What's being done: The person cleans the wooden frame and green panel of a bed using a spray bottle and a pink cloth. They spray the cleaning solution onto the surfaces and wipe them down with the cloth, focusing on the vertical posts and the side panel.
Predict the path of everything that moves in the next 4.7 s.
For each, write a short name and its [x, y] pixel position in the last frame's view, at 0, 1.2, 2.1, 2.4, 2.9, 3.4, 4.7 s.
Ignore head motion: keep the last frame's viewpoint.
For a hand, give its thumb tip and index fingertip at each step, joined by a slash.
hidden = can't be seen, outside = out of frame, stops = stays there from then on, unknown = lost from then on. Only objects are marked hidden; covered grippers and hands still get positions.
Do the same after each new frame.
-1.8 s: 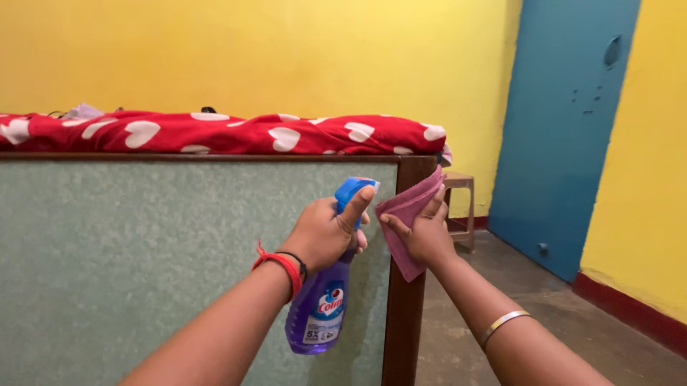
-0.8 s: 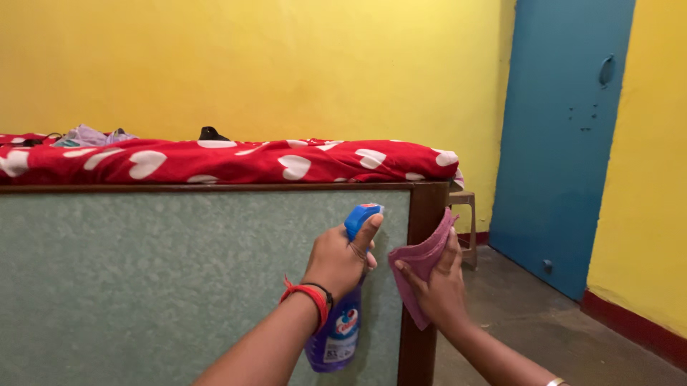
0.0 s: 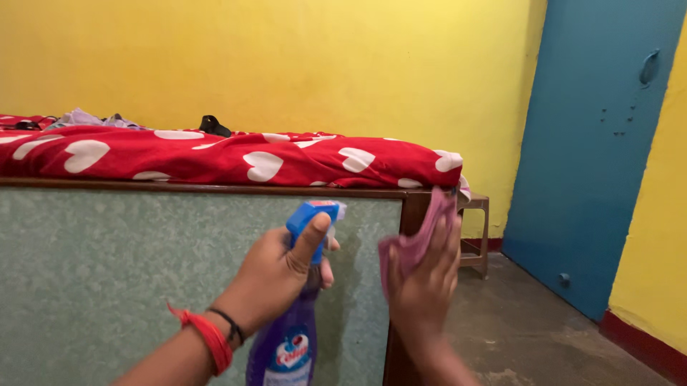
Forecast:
purple spray bottle with blue nozzle: [295, 308] [320, 288] [311, 295] [308, 301] [301, 316] [291, 323] [297, 339]
pink cloth: [416, 244] [408, 275] [408, 305] [421, 215] [407, 301] [411, 302] [408, 374]
left hand: [321, 220]/[331, 254] [345, 212]/[346, 243] [335, 220]/[341, 249] [335, 227]/[341, 256] [335, 243]/[336, 270] [318, 249]/[325, 279] [321, 272]/[326, 294]
right hand: [389, 254]/[445, 223] [377, 272]/[446, 235] [388, 322]/[435, 281] [393, 235]/[449, 199] [385, 316]/[440, 280] [386, 301]/[440, 265] outside/[442, 351]

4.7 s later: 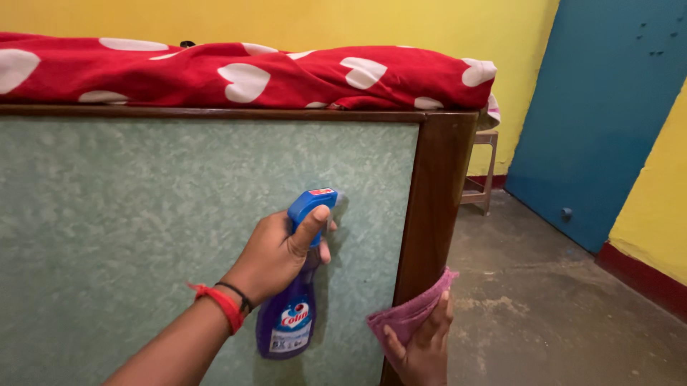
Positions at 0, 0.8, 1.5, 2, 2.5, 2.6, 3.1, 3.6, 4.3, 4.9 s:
purple spray bottle with blue nozzle: [297, 281] [305, 276] [260, 268] [234, 276] [220, 275] [219, 274] [212, 271] [210, 278] [208, 278] [203, 281]
pink cloth: [412, 314] [420, 301] [375, 298] [388, 177] [373, 224] [380, 173] [371, 266] [333, 287] [331, 291] [276, 164]
left hand: [323, 209]/[328, 235] [333, 209]/[331, 239] [266, 192]/[287, 215] [238, 199]/[263, 221] [220, 198]/[246, 218] [219, 197]/[245, 218] [206, 193]/[237, 215] [201, 198]/[232, 221] [201, 198]/[231, 220] [193, 203]/[222, 234]
right hand: [383, 327]/[448, 293] [398, 282]/[451, 254] [349, 310]/[365, 280] [339, 205]/[378, 161] [331, 249]/[361, 204] [329, 203]/[369, 156] [329, 287]/[363, 243] [299, 308]/[314, 261] [298, 316]/[311, 271] [238, 206]/[234, 143]

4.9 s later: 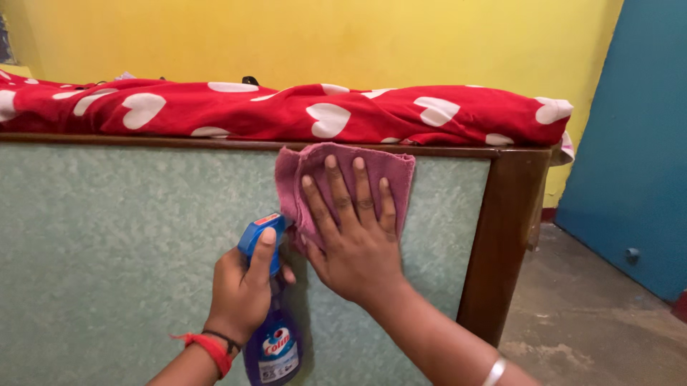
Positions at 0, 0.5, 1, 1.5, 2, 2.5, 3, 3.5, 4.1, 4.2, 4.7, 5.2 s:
purple spray bottle with blue nozzle: [273, 305] [271, 305] [279, 312] [284, 313] [284, 317] [284, 314] [286, 313] [278, 314] [300, 321] [311, 326] [330, 316] [344, 313]
pink cloth: [343, 196] [417, 271] [408, 254] [402, 373] [396, 236] [370, 267] [418, 284] [347, 208] [411, 325] [410, 359] [427, 228] [443, 353]
left hand: [269, 231]/[288, 260] [275, 235]/[293, 254] [286, 245]/[299, 264] [290, 245]/[303, 263] [290, 246]/[302, 268] [289, 245]/[299, 272] [287, 243]/[303, 265] [273, 241]/[291, 273] [309, 255]/[321, 273] [321, 260]/[332, 277] [342, 250]/[351, 271] [363, 241]/[360, 271]
right hand: [306, 235]/[309, 178] [380, 300]/[415, 260] [369, 285]/[407, 239] outside/[385, 351] [352, 268]/[383, 221] [336, 309]/[341, 258] [376, 311]/[392, 260] [322, 249]/[322, 186] [397, 354]/[399, 314] [407, 381]/[397, 345] [404, 271]/[426, 222] [435, 340]/[442, 316]

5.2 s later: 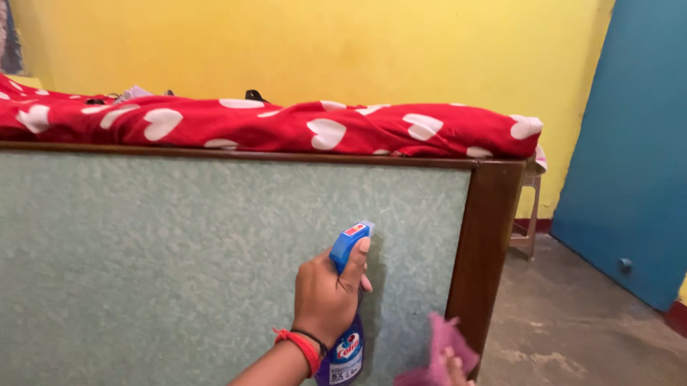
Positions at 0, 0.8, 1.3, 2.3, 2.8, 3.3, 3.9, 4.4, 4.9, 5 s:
purple spray bottle with blue nozzle: [346, 311] [287, 322] [278, 323] [271, 325] [264, 325] [270, 327] [297, 346] stops
pink cloth: [440, 356] [401, 358] [398, 278] [380, 377] [306, 201] [434, 194] [404, 383] [417, 210] outside outside
left hand: [365, 242]/[361, 272] [296, 252]/[305, 273] [288, 256]/[296, 275] [279, 261]/[289, 279] [263, 259]/[275, 287] [274, 261]/[284, 279] [315, 288]/[313, 302] [309, 294]/[305, 307] [312, 297]/[311, 304] [312, 297]/[312, 304]
right hand: [432, 344]/[439, 320] [378, 370]/[397, 331] [363, 315]/[365, 277] outside/[355, 364] [290, 248]/[274, 209] [393, 232]/[404, 183] outside/[386, 373] [370, 254]/[390, 209] outside outside

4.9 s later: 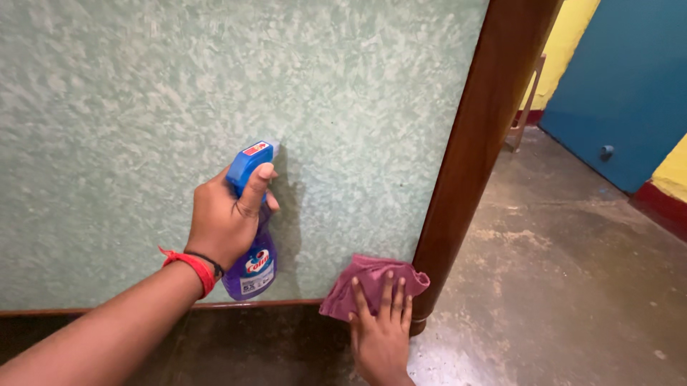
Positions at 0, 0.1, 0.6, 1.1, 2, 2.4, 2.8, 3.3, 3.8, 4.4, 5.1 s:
purple spray bottle with blue nozzle: [253, 224] [254, 220] [248, 226] [246, 226] [227, 230] [224, 233] [224, 236] [222, 235] [227, 235] [240, 237] [248, 241]
pink cloth: [374, 287] [373, 279] [397, 103] [368, 277] [371, 257] [324, 239] [388, 226] [390, 205] [404, 146] [418, 262] [445, 160]
left hand: [268, 166]/[272, 179] [268, 166]/[272, 179] [264, 171]/[265, 184] [262, 176]/[260, 185] [243, 178]/[243, 189] [239, 178]/[241, 190] [238, 177]/[240, 191] [238, 183]/[239, 195] [242, 183]/[241, 194] [257, 187]/[257, 196] [263, 191]/[264, 199]
right hand: [352, 313]/[356, 278] [351, 304]/[357, 269] [350, 154]/[356, 105] [355, 302]/[341, 272] [355, 280]/[342, 251] [326, 271]/[302, 243] [358, 250]/[360, 212] [354, 238]/[358, 198] [373, 189]/[377, 140] [398, 293]/[408, 258] [398, 204]/[430, 170]

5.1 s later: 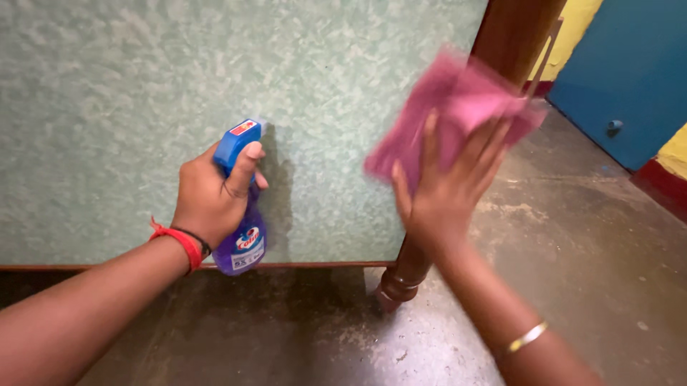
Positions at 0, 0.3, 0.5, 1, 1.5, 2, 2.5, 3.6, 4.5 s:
purple spray bottle with blue nozzle: [242, 200] [242, 199] [241, 198] [243, 199] [240, 197] [239, 199] [233, 201] [216, 196] [194, 144]
pink cloth: [451, 121] [410, 240] [419, 191] [401, 144] [377, 154] [353, 197] [384, 12] [351, 8] [412, 2]
left hand: [258, 147]/[259, 158] [259, 141]/[258, 159] [259, 141]/[256, 160] [261, 145]/[257, 164] [260, 144]/[256, 160] [261, 145]/[258, 161] [257, 145]/[253, 164] [240, 138]/[239, 149] [238, 74]/[229, 92]
right hand: [398, 169]/[434, 131] [382, 271]/[394, 233] [376, 221]/[407, 183] [358, 184]/[367, 136] [347, 184]/[344, 140] [342, 227]/[325, 195] [342, 77]/[333, 0] [313, 77]/[288, 8] [365, 74]/outside

